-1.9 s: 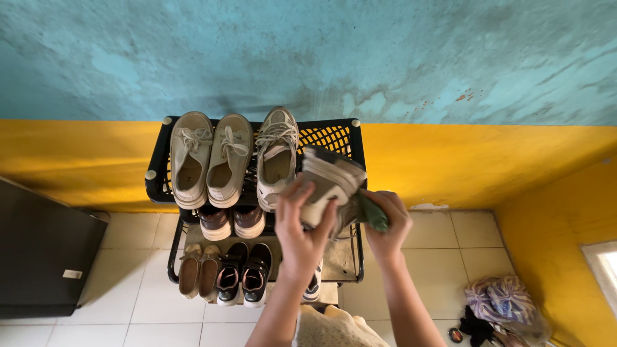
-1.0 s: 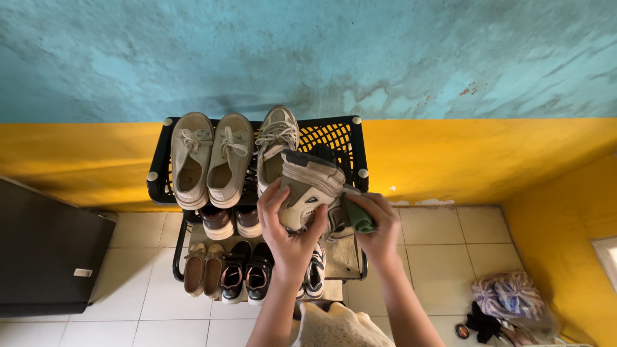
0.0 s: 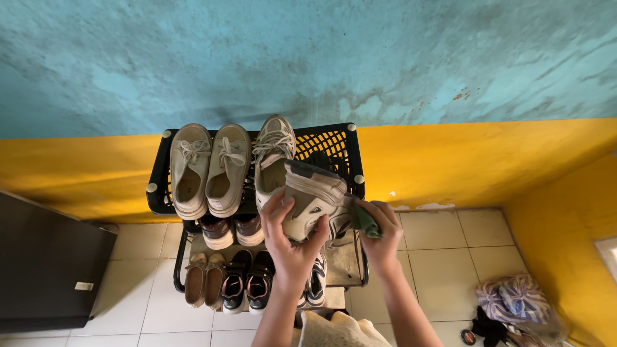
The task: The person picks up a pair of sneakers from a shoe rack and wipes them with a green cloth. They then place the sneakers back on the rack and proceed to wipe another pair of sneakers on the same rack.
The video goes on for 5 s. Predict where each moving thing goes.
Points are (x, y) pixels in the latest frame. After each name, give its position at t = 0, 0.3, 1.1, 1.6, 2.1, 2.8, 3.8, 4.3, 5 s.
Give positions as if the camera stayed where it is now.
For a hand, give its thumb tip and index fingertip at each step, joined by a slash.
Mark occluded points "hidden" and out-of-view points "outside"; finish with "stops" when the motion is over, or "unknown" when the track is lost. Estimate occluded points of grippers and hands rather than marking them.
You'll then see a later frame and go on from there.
green cloth: (363, 220) (361, 219) (372, 222) (375, 218) (376, 220) (357, 214) (359, 218) (358, 220) (375, 228)
left hand: (324, 217)/(292, 201) (323, 216)/(290, 200) (307, 210)/(270, 197) (308, 209)/(271, 195) (321, 212)/(284, 198) (324, 213)/(290, 200) (324, 212)/(290, 198) (320, 209)/(284, 195) (324, 212)/(289, 198)
right hand: (362, 219)/(360, 200) (360, 222)/(359, 201) (366, 217)/(368, 203) (370, 211)/(371, 200) (370, 212)/(372, 201) (360, 214)/(358, 197) (361, 221)/(361, 205) (359, 220)/(357, 203) (374, 222)/(372, 208)

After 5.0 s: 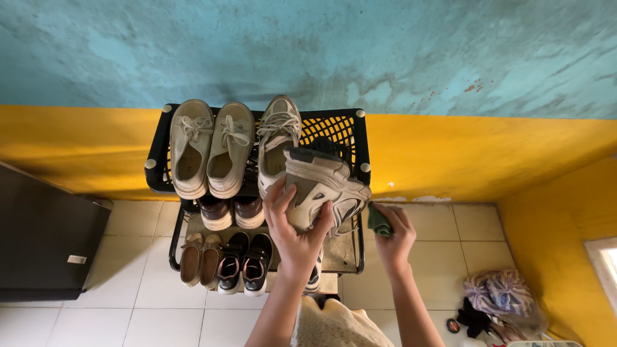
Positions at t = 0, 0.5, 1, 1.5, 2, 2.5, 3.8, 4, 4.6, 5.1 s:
grey and white sneaker: (321, 187) (319, 188) (319, 188) (322, 189) (322, 188) (316, 188) (318, 189) (321, 189) (338, 196) (337, 195)
left hand: (329, 203)/(294, 187) (327, 204)/(290, 189) (327, 206)/(292, 190) (331, 206)/(297, 190) (330, 205)/(296, 189) (322, 201)/(285, 186) (329, 202)/(293, 187) (329, 202)/(294, 187) (346, 214)/(318, 198) (344, 212)/(314, 195)

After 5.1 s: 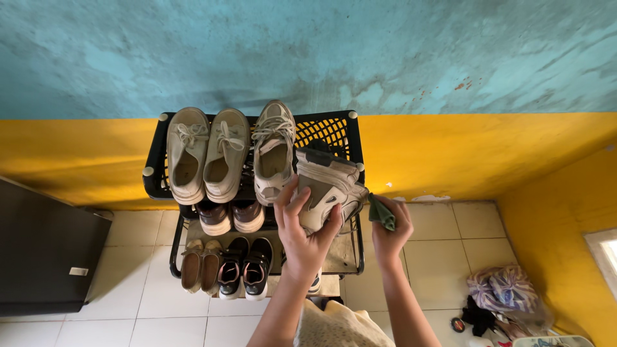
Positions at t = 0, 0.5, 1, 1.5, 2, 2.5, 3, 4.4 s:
grey and white sneaker: (329, 189) (322, 189) (314, 185) (312, 186) (318, 185) (327, 186) (327, 186) (323, 178)
green cloth: (381, 212) (367, 208) (363, 196) (364, 194) (371, 198) (379, 198) (377, 201) (348, 176)
left hand: (337, 207)/(306, 189) (334, 206)/(303, 191) (327, 203)/(293, 187) (324, 203)/(290, 188) (330, 205)/(299, 188) (336, 208)/(308, 188) (339, 209)/(313, 191) (339, 200)/(313, 180)
right hand: (376, 207)/(378, 196) (363, 205)/(362, 185) (357, 192)/(360, 181) (352, 192)/(358, 192) (352, 191)/(360, 193) (358, 188)/(365, 189) (362, 192)/(370, 190) (345, 177)/(340, 153)

